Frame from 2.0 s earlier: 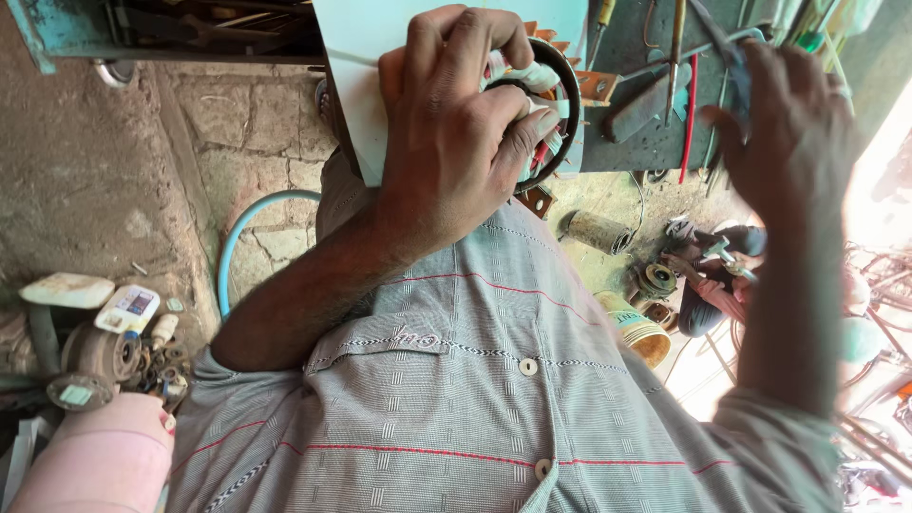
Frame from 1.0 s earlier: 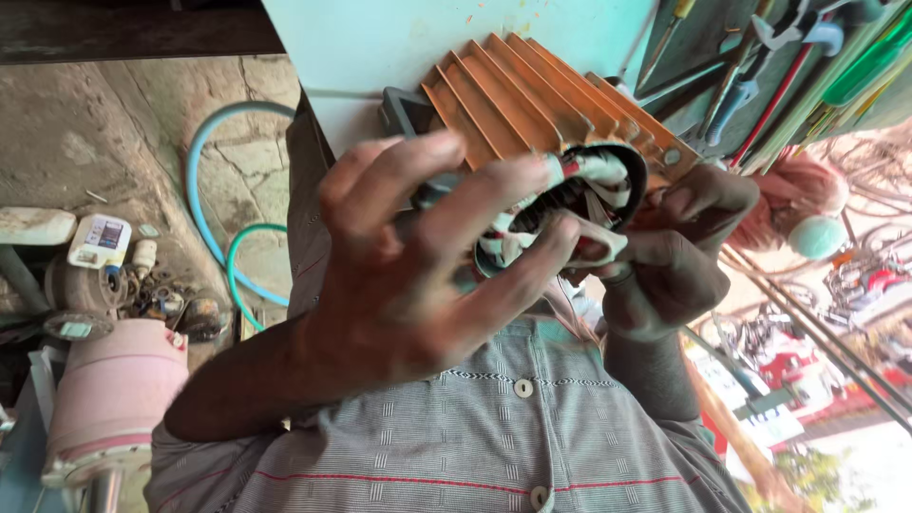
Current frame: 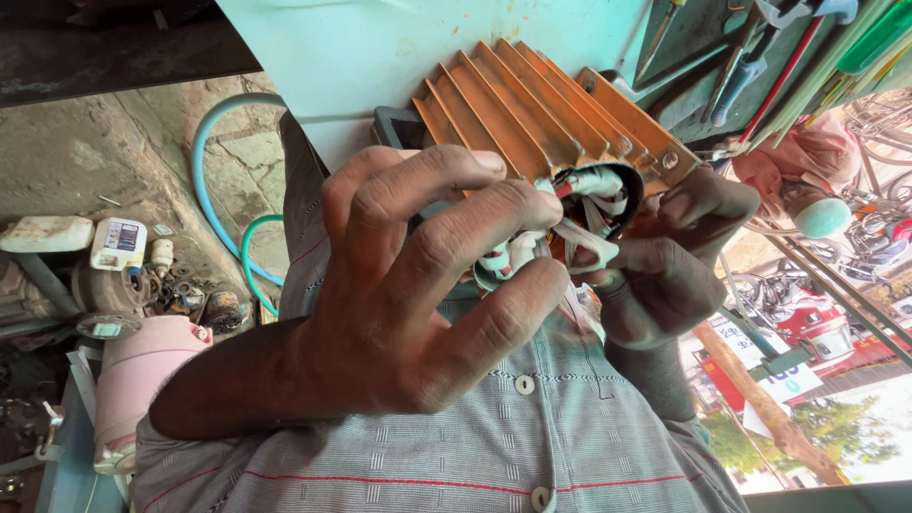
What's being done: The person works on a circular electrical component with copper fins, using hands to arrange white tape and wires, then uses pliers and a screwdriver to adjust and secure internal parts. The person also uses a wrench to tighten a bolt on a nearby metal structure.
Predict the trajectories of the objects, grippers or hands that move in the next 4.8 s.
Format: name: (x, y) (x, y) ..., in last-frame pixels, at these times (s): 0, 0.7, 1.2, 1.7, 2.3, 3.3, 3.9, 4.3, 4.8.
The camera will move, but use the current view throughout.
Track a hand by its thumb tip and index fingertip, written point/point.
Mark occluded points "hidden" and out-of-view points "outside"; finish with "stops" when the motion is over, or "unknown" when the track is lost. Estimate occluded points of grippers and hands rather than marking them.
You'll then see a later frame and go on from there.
orange finned motor stator: (542, 150) (588, 193) (608, 207) (625, 223) (642, 233) (630, 262) (631, 254) (625, 254) (631, 238)
white binding tape with wire leader: (587, 245) (598, 239) (606, 240) (592, 255) (612, 243) (617, 266) (619, 260) (611, 264) (609, 254)
left hand: (548, 289)/(551, 270) (535, 290)/(526, 279) (587, 283)/(574, 270) (601, 251)/(612, 232) (584, 223)/(591, 229) (622, 275)/(651, 243) (631, 280)/(644, 243) (613, 272)/(657, 248) (588, 251)/(592, 243)
right hand: (580, 288)/(604, 261) (588, 262)/(602, 238) (592, 269)/(603, 241) (596, 286)/(604, 255) (600, 280)/(604, 253) (604, 295)/(607, 252) (589, 276)/(602, 243) (583, 275)/(602, 246) (594, 281)/(605, 252)

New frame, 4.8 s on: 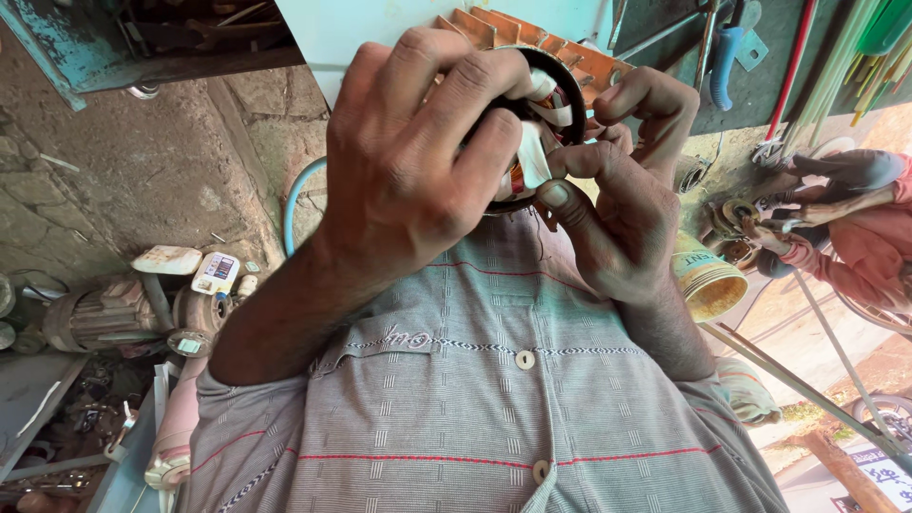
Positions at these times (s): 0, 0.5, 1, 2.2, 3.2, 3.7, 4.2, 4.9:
orange finned motor stator: (513, 100) (509, 108) (492, 131) (430, 153) (429, 134) (485, 120) (502, 105) (500, 105)
white binding tape with wire leader: (532, 154) (494, 129) (518, 168) (429, 289) (494, 263) (526, 259) (533, 255) (537, 257)
left hand: (496, 139)/(489, 121) (502, 184)/(492, 161) (491, 195)/(490, 182) (447, 161)/(428, 172) (490, 251)/(477, 249) (475, 163)/(465, 125) (447, 122)/(447, 118) (494, 148)/(476, 132)
right hand: (531, 195)/(546, 171) (515, 152)/(533, 141) (523, 195)/(538, 155) (572, 430)/(564, 435) (492, 251)/(477, 215) (524, 225)/(518, 223) (530, 223)/(524, 224) (545, 222)/(530, 220)

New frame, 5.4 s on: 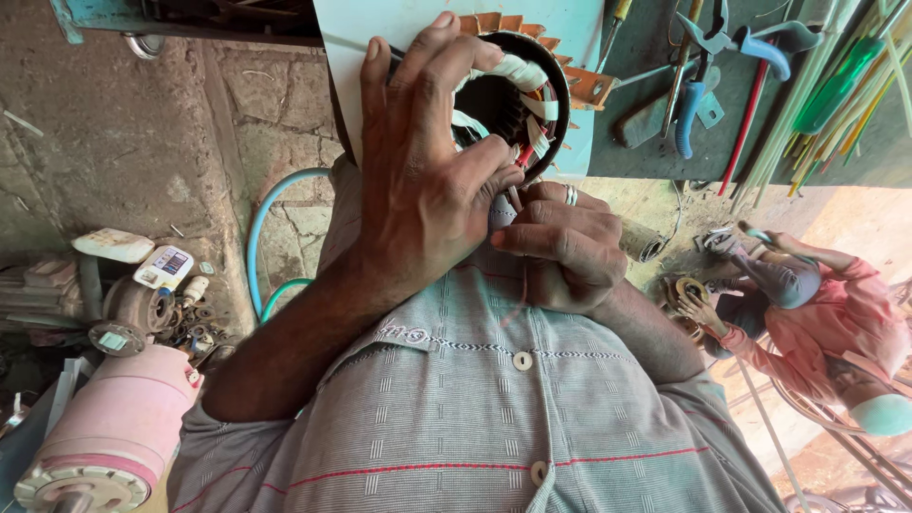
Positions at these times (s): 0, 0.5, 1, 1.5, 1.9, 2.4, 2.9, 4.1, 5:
orange finned motor stator: (499, 97) (493, 109) (487, 113) (490, 93) (501, 122) (488, 113) (506, 146) (433, 131) (447, 117)
flat dark wedge tool: (646, 121) (646, 121) (646, 121) (646, 121) (646, 121) (633, 134) (649, 160) (505, 205) (495, 190)
white binding tape with wire leader: (513, 202) (521, 192) (503, 193) (508, 184) (524, 208) hidden hidden hidden hidden
left hand: (517, 169)/(488, 172) (493, 158)/(484, 141) (505, 178)/(486, 140) (515, 170)/(494, 162) (516, 182)/(509, 127) (520, 198)/(506, 202) (494, 170)/(486, 172) (455, 146)/(445, 145) (468, 137)/(454, 138)
right hand: (522, 233)/(504, 230) (746, 180)/(727, 163) (520, 223)/(524, 203) (533, 189)/(521, 196) (557, 240)/(554, 233) (620, 148)/(609, 132) (721, 165)/(732, 124) (503, 238)/(536, 190) (499, 221)/(498, 204)

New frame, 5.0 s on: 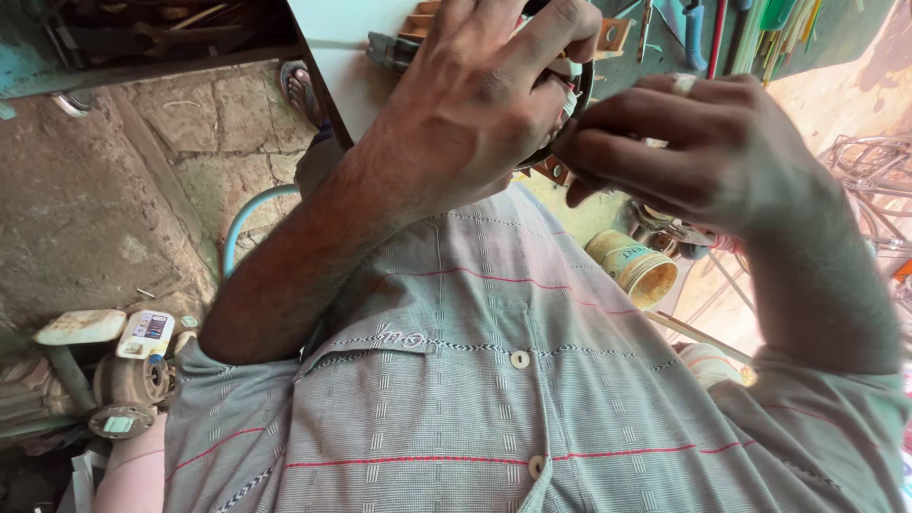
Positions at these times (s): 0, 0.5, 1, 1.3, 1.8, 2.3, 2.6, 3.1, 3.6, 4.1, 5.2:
orange finned motor stator: (527, 68) (535, 71) (560, 36) (569, 47) (559, 28) (483, 13) (475, 24) (480, 34) outside (511, 25) (503, 45)
flat dark wedge tool: (584, 140) outside (678, 13) (678, 13) hidden hidden hidden hidden hidden hidden hidden
white binding tape with wire leader: hidden hidden (600, 176) (609, 189) (598, 142) (598, 142) (598, 142) (598, 142) (598, 142) (606, 114) (578, 155)
left hand: (540, 89)/(523, 94) (581, 184)/(600, 170) (643, 152)/(618, 111) (537, 87)/outside (532, 72)/(526, 15) (603, 37)/outside (592, 44)/outside (644, 39)/outside (513, 17)/outside (551, 82)/(547, 41) (545, 123)/(541, 118)
right hand: (582, 174)/(585, 155) (686, 33)/outside (691, 79)/(695, 54) (630, 92)/(607, 49) (583, 75)/(554, 23) (602, 126)/(553, 64) (594, 140)/(555, 73) (581, 123)/(550, 51) (575, 86)/(570, 36) (594, 56)/(604, 79) (579, 161)/(628, 107)

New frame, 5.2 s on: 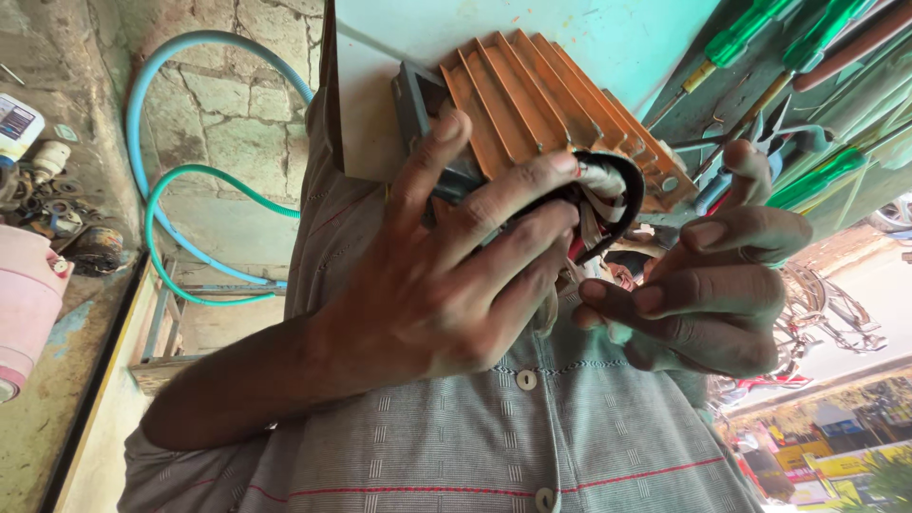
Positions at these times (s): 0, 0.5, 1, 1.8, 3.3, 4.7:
orange finned motor stator: (549, 150) (593, 147) (604, 92) (648, 68) (683, 56) (620, 188)
white binding tape with wire leader: (559, 292) (573, 274) (605, 234) (669, 176) (703, 143) (559, 226)
left hand: (547, 265)/(545, 253) (554, 246)/(565, 230) (596, 197)/(578, 200) (671, 173)/(653, 121) (691, 169)/outside (629, 190)/(619, 171)
right hand: (560, 327)/(634, 323) (576, 306)/(596, 298) (642, 220)/(627, 184) (740, 204)/(741, 196) (787, 194)/(777, 183) (589, 220)/(620, 179)

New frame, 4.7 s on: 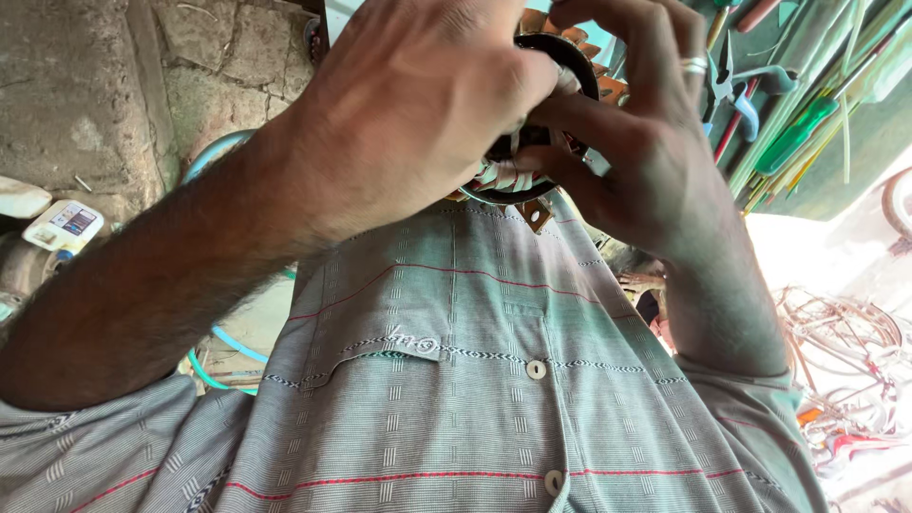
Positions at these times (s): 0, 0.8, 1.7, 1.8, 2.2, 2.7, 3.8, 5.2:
orange finned motor stator: (534, 114) (526, 109) (476, 76) (482, 71) (512, 92) (498, 90) (566, 95) (570, 127)
white binding tape with wire leader: (492, 174) hidden hidden hidden hidden (500, 242) (559, 210) (603, 169)
left hand: (535, 104)/(518, 83) (524, 117)/(490, 88) (507, 125)/(545, 95) (514, 116)/(541, 91) (512, 167)/(518, 110) (520, 194)/(518, 208) (552, 205)/(563, 227) (609, 121)/(618, 121)
right hand: (522, 165)/(538, 112) (494, 181)/(510, 104) (507, 145)/(505, 88) (513, 141)/(509, 106) (534, 159)/(531, 113) (573, 164)/(580, 133) (571, 225)/(581, 209) (621, 175)/(624, 195)

